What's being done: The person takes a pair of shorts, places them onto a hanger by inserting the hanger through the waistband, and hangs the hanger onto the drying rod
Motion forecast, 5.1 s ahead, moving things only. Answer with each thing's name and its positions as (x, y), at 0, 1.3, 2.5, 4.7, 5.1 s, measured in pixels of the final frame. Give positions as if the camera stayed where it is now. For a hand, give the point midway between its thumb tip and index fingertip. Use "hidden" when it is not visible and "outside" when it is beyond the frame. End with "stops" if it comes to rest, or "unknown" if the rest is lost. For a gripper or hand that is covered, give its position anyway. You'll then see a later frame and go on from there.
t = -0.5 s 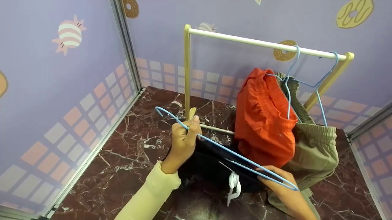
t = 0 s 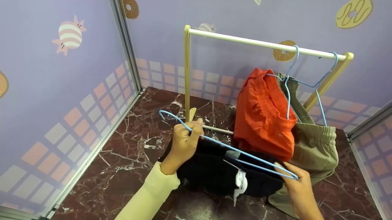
blue wire hanger: (232, 149) (226, 147) (221, 146) (242, 143) (244, 146)
left hand: (199, 127) (216, 140) (214, 139) (200, 142) (201, 143)
right hand: (272, 162) (276, 157) (258, 165) (284, 171) (276, 173)

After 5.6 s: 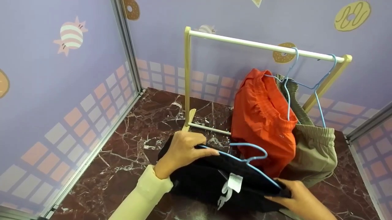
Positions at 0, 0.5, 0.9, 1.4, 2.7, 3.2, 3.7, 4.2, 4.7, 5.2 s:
black shorts with white drawstring: (221, 183) (225, 188) (229, 186) (239, 177) (250, 137) (247, 127) (243, 122) (235, 118) (230, 117) (226, 112)
blue wire hanger: (247, 161) (247, 158) (253, 151) (264, 139) (284, 94) (275, 82) (266, 75) (253, 72) (246, 71) (241, 67)
left hand: (203, 149) (206, 147) (209, 135) (205, 128) (211, 150) (212, 154) (212, 156) (211, 157) stops

